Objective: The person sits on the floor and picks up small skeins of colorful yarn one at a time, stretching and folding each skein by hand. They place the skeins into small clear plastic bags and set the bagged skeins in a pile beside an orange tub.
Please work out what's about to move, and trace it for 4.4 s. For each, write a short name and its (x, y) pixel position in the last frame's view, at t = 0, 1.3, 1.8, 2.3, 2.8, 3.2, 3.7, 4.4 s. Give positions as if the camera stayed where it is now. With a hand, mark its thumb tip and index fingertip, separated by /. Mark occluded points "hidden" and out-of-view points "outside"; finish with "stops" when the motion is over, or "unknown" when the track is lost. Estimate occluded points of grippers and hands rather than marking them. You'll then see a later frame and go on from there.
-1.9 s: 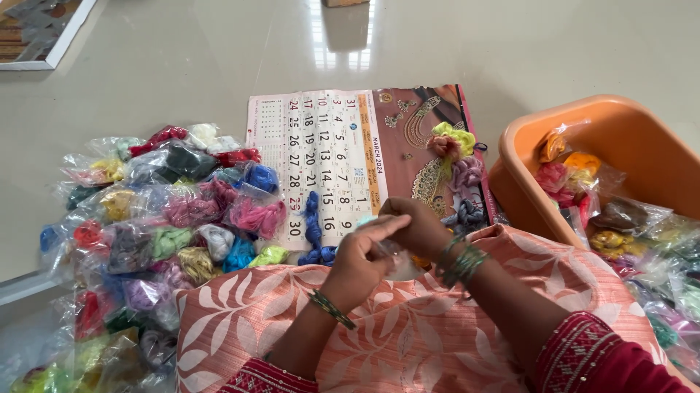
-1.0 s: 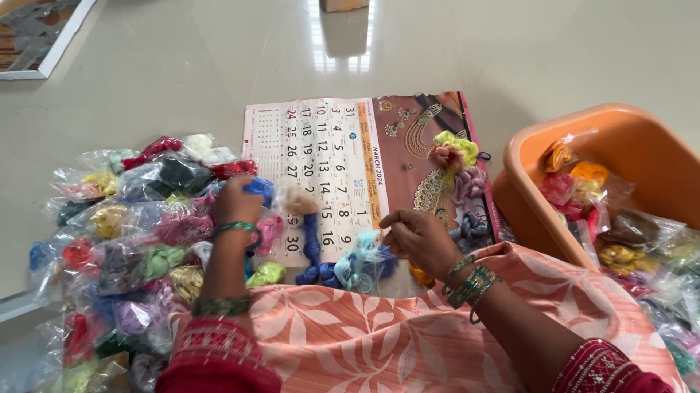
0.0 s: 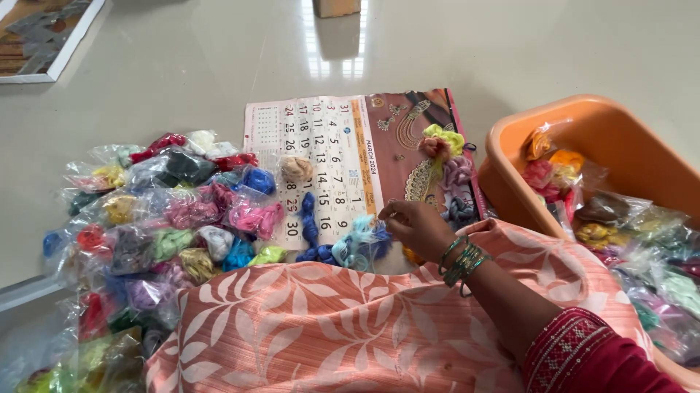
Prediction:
small clear plastic bag: hidden (359, 215) (364, 217) (373, 220) (377, 223) (366, 215) (336, 192) (355, 206)
left hand: (103, 372)/(109, 370) (333, 193)/(343, 188) (347, 203)/(348, 210) (356, 202)/(345, 202) (352, 213)/(364, 205) (346, 202)/(351, 191) (323, 199)/(325, 176) (333, 194)/(334, 184)
right hand: (388, 223)/(383, 221) (387, 198)/(377, 198) (383, 200)/(385, 199) (376, 210)/(386, 216) (389, 187)/(387, 199) (457, 142)/(447, 143) (460, 193)/(464, 198) (451, 162)/(447, 146)

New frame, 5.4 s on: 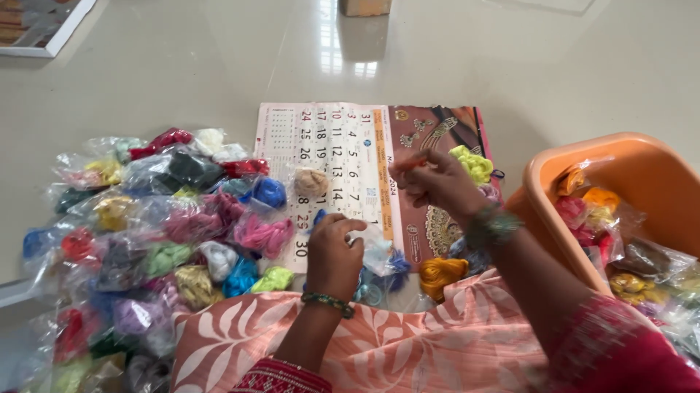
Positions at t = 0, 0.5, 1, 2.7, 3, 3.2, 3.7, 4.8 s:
peach yarn skein: (407, 167) (383, 242) hidden (326, 203) stops
small clear plastic bag: (375, 249) (375, 247) (393, 248) (315, 200) stops
small clear plastic bag: hidden hidden hidden hidden hidden (142, 355) (396, 228) (370, 213)
left hand: (357, 239)/(363, 226) (375, 249)/(377, 230) (391, 253)/(396, 223) unknown
right hand: (407, 176)/(399, 174) (390, 244)/(386, 234) (390, 252)/(387, 234) (426, 222)/(427, 220) (426, 223)/(426, 219) (426, 219)/(426, 216) (450, 197)/(437, 209) (426, 187)/(400, 208)

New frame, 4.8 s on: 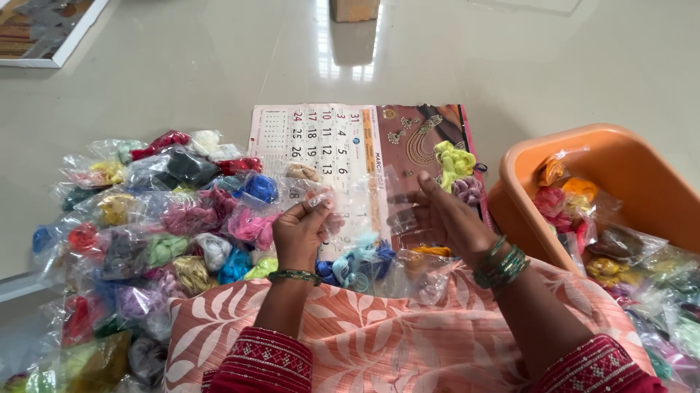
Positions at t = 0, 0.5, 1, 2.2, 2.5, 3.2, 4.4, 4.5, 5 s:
yellow-green yarn skein: (455, 163) (455, 163) (455, 163) (455, 163) (455, 163) (444, 148) (425, 240) (393, 246) (387, 223)
small clear plastic bag: (361, 207) (370, 216) (366, 237) (376, 228) (366, 229) (366, 225) (381, 231) stops
left hand: (325, 202)/(324, 200) (352, 209)/(339, 207) (360, 221)/(348, 208) (357, 234)/(368, 214) (345, 227)/(353, 208) (346, 225)/(356, 208) (364, 239)/(372, 216) (373, 239)/(382, 219) (380, 243)/(376, 214)
right hand: (414, 180)/(390, 202) (393, 204)/(396, 204) (373, 231)/(388, 233) (387, 210)/(384, 207) (409, 203)/(408, 202) (433, 165)/(440, 134) (454, 220)/(431, 215) (420, 232)/(408, 222) (392, 234)/(388, 214)

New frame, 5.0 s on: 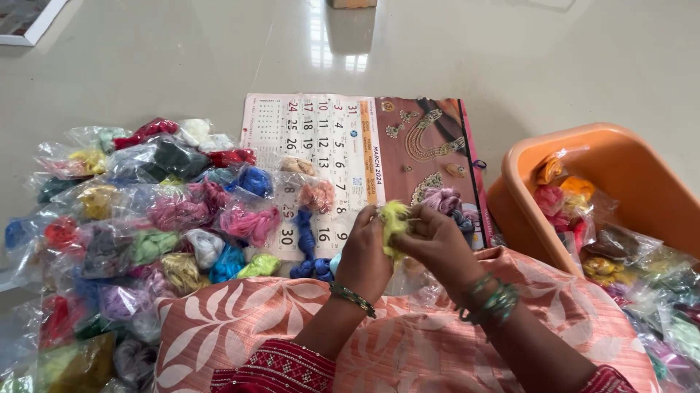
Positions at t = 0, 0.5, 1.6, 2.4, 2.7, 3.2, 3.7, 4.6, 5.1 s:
yellow-green yarn skein: (394, 226) (396, 238) (383, 235) (375, 248) (346, 223) (351, 219) stops
small clear plastic bag: (388, 237) (393, 244) (384, 242) (376, 250) (342, 220) (347, 215) stops
small clear plastic bag: (416, 282) (416, 282) (416, 282) (416, 282) (416, 282) (416, 282) (415, 272) (397, 219) (392, 214)
left hand: (384, 245)/(380, 216) (387, 249)/(380, 215) (385, 246)/(385, 215) (372, 252)/(377, 225) (337, 208)/(312, 193) (185, 236)/(185, 224) outside/(168, 378) (390, 249)/(385, 226) (389, 248)/(386, 245)
right hand: (398, 237)/(394, 217) (394, 255)/(391, 224) (392, 278)/(376, 246) (396, 252)/(389, 235) (420, 213)/(412, 204) (420, 213)/(417, 210) (420, 262)/(423, 241) (412, 217)/(406, 217) (414, 208)/(404, 214)

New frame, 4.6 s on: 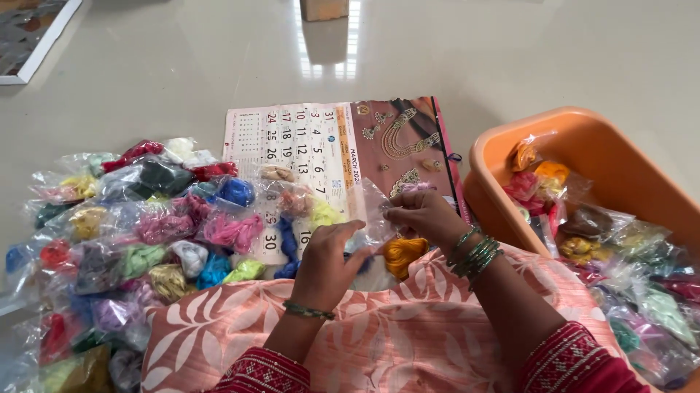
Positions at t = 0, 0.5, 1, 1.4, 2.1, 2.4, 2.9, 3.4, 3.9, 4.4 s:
grey-blue yarn skein: (435, 221) (435, 221) (435, 221) (435, 221) (435, 221) (433, 221) (428, 221) (425, 221) (359, 256) (359, 251)
small clear plastic bag: (370, 216) (364, 212) (344, 225) (330, 219) (331, 217) (311, 205) (317, 209) (330, 215) (348, 226) (354, 249)
left hand: (365, 246)/(360, 224) (363, 245)/(360, 242) (334, 223)/(346, 223) (328, 226)/(338, 230) (326, 233)/(328, 234) (315, 235)/(316, 207) (322, 239)/(327, 215) (340, 242)/(335, 223) (347, 246)/(349, 222) (344, 251)/(346, 225)
right hand: (388, 214)/(384, 214) (390, 205)/(381, 211) (372, 223)/(371, 221) (369, 228)/(367, 220) (354, 230)/(364, 218) (374, 217)/(370, 210) (414, 230)/(433, 221) (438, 215)/(420, 200) (353, 247)/(345, 236) (359, 248)/(353, 235)

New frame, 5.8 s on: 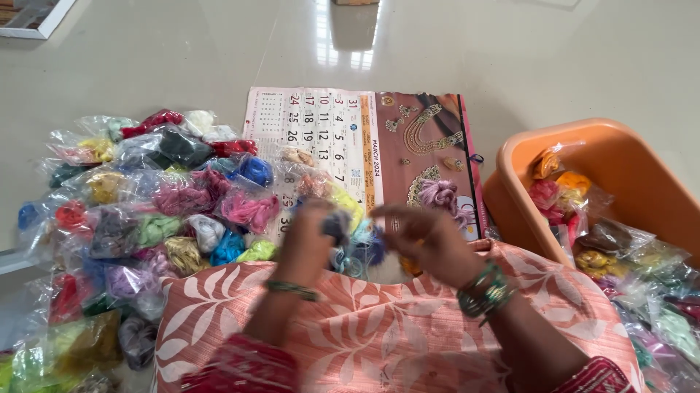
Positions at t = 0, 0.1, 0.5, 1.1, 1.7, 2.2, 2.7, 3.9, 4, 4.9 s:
grey-blue yarn skein: (335, 226) (306, 218) (134, 295) (181, 242) (267, 232) stops
small clear plastic bag: (335, 227) (300, 218) (112, 306) (172, 242) (263, 232) stops
small clear plastic bag: hidden hidden hidden hidden hidden (382, 217) (375, 222) (369, 204) (368, 197) (335, 191)
left hand: (324, 232)/(330, 211) (297, 231)/(298, 201) (72, 358)/(70, 319) (148, 254)/(146, 221) (193, 205)/(190, 181) (373, 222)/(371, 225) (368, 217)/(362, 222) (370, 224)/(363, 200) (371, 224)/(366, 200) (348, 206)/(348, 200)
right hand: (384, 241)/(373, 219) (404, 215)/(395, 197) (433, 188)/(424, 183) (425, 201)/(422, 198) (406, 266)/(398, 247) (404, 205)/(396, 202) (391, 223)/(380, 206) (393, 203)/(390, 201) (394, 196)/(390, 198) (399, 254)/(393, 241)

